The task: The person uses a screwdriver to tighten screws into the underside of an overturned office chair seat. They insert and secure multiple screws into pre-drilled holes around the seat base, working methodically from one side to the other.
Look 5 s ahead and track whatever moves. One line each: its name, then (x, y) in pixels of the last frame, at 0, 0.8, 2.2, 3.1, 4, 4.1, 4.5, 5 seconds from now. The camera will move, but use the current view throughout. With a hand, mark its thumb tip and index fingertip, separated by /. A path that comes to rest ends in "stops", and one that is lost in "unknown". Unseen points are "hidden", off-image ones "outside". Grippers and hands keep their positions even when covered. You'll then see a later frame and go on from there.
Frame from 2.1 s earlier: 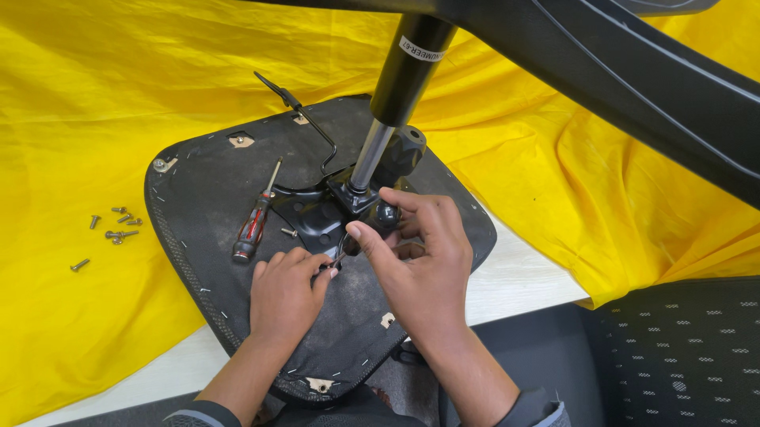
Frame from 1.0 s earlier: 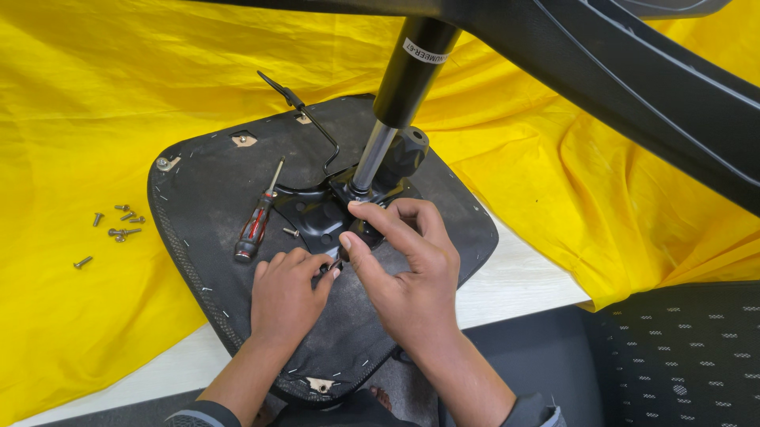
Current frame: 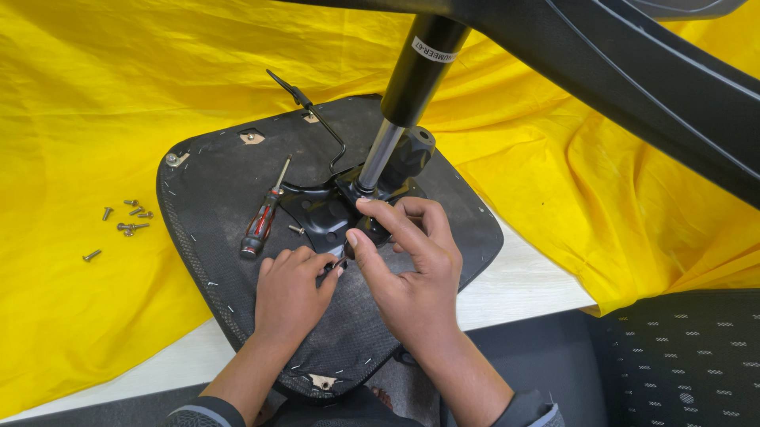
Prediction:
left hand: (337, 273)/(332, 260) (357, 255)/(350, 217) (363, 253)/(351, 230) (356, 258)/(351, 214) (358, 259)/(348, 225) (357, 259)/(347, 226) (354, 259)/(342, 228) (346, 263)/(345, 226)
right hand: (351, 238)/(364, 201) (371, 232)/(380, 192) (359, 237)/(386, 192) (356, 236)/(384, 189) (335, 249)/(357, 201) (335, 249)/(354, 202) (343, 251)/(369, 207) (355, 246)/(374, 201)

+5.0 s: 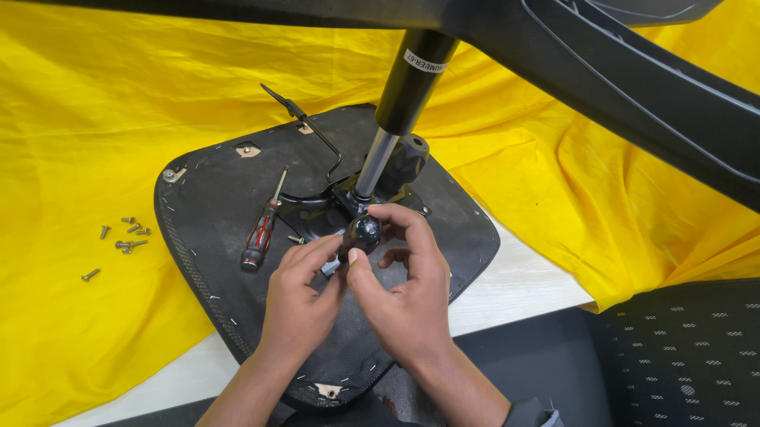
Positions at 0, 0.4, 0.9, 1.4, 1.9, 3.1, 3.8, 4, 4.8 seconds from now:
left hand: (347, 270)/(345, 234) (350, 269)/(348, 241) (351, 277)/(349, 249) (354, 263)/(350, 230) (357, 266)/(350, 231) (358, 272)/(346, 242) (355, 268)/(351, 233) stops
right hand: (355, 254)/(372, 210) (339, 256)/(356, 209) (335, 265)/(356, 214) (365, 247)/(379, 208) (361, 246)/(376, 200) (358, 255)/(376, 206) (347, 253)/(370, 216) (351, 256)/(369, 212) (343, 245)/(364, 213)

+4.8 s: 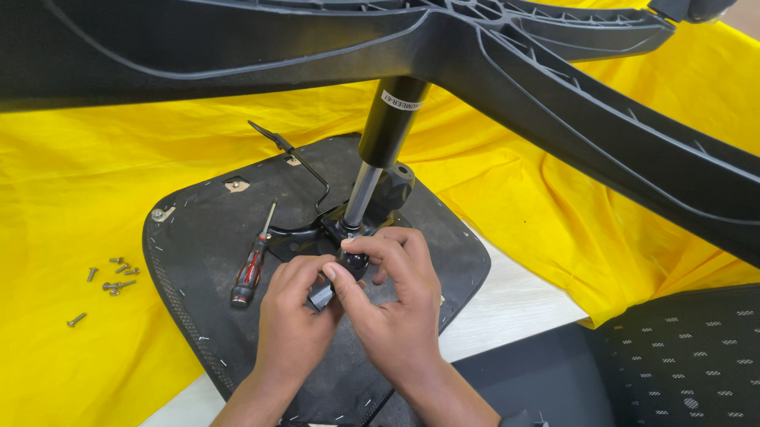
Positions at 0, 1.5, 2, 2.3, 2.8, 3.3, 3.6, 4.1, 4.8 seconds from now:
black-handled screwdriver: (350, 263) (348, 252) (348, 256) (342, 259) (345, 254) (337, 265) (345, 278) (380, 258) (397, 275)
left hand: (349, 289)/(336, 259) (351, 295)/(342, 254) (347, 291)/(337, 253) (343, 293)/(341, 261) (343, 291)/(335, 256) (343, 294)/(334, 255) (337, 298)/(335, 263) (332, 308)/(328, 300) (323, 300)/(313, 282)
right hand: (331, 271)/(350, 241) (345, 265)/(356, 222) (339, 267)/(347, 228) (330, 275)/(343, 234) (342, 268)/(350, 225) (333, 278)/(342, 229) (321, 290)/(340, 248) (361, 259)/(380, 241) (390, 283)/(415, 254)

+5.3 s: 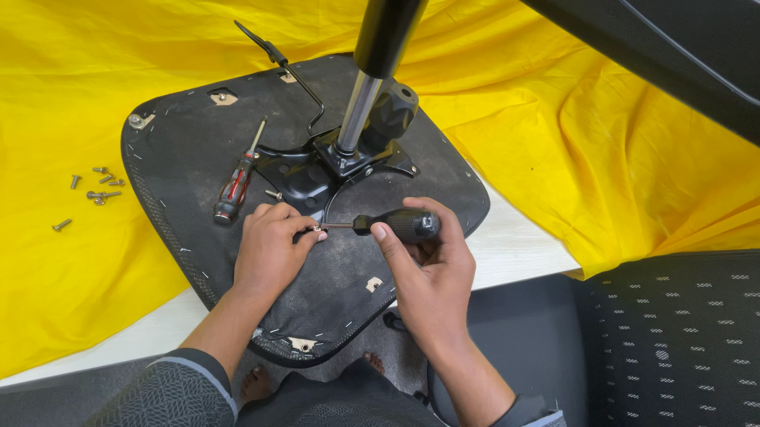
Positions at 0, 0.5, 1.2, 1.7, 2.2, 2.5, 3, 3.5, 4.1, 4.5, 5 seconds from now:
black-handled screwdriver: (387, 225) (372, 230) (343, 195) (353, 191) (343, 197) (343, 189) (349, 191) (349, 190) (354, 189) (357, 191) (355, 196)
right hand: (380, 232)/(404, 205) (366, 244)/(384, 206) (327, 211)/(344, 154) (359, 191)/(372, 140) (323, 202)/(348, 159) (326, 192)/(353, 148) (336, 190)/(361, 147) (329, 191)/(351, 147) (352, 199)/(376, 153) (368, 198)/(376, 148) (364, 197)/(377, 149)

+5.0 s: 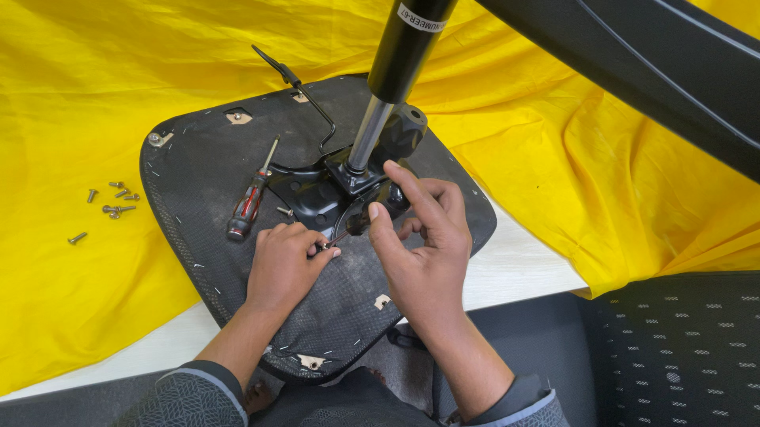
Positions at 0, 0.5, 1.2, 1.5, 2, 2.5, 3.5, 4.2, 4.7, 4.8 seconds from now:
black-handled screwdriver: (368, 213) (375, 218) (366, 209) (360, 206) (365, 212) (367, 206) (368, 196) (377, 183) stops
left hand: (338, 255)/(324, 247) (335, 261)/(328, 235) (335, 251)/(329, 246) (336, 252)/(328, 248) (337, 255)/(331, 249) (337, 252)/(330, 244) (351, 225)/(354, 193) (373, 217)/(367, 182) (367, 221)/(375, 189) (367, 219)/(371, 189)
right hand: (377, 214)/(391, 168) (383, 212)/(398, 174) (358, 207)/(377, 164) (356, 210)/(367, 163) (348, 212)/(366, 174) (370, 209)/(395, 169) (367, 207)/(376, 165) (374, 190)/(386, 165) (372, 188)/(392, 154) (369, 192)/(395, 159)

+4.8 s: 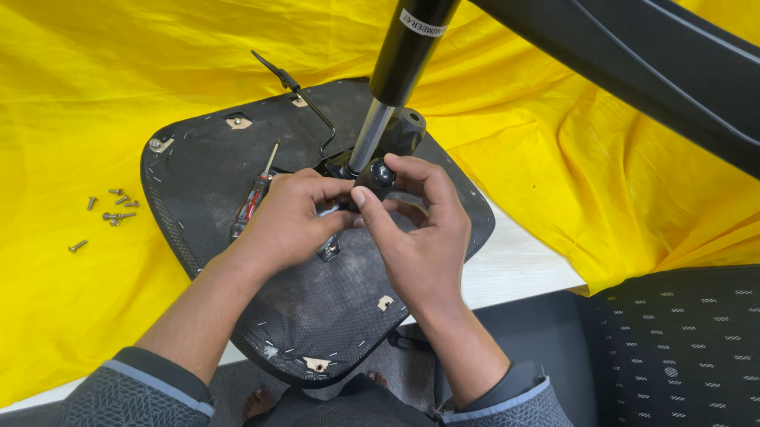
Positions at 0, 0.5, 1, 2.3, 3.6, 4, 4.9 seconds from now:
black-handled screwdriver: (372, 185) (364, 185) (362, 171) (371, 193) (359, 201) (367, 195) (360, 198)
left hand: (361, 222)/(364, 192) (354, 216)/(363, 180) (356, 212)/(355, 165) (353, 239)/(360, 183) (335, 260)/(328, 240) (355, 232)/(350, 196) (341, 235)/(342, 202)
right hand: (362, 195)/(387, 162) (357, 192)/(373, 150) (344, 181)/(376, 143) (379, 190)/(382, 151) (366, 203)/(356, 166) (371, 201)/(372, 154) (354, 209)/(370, 159)

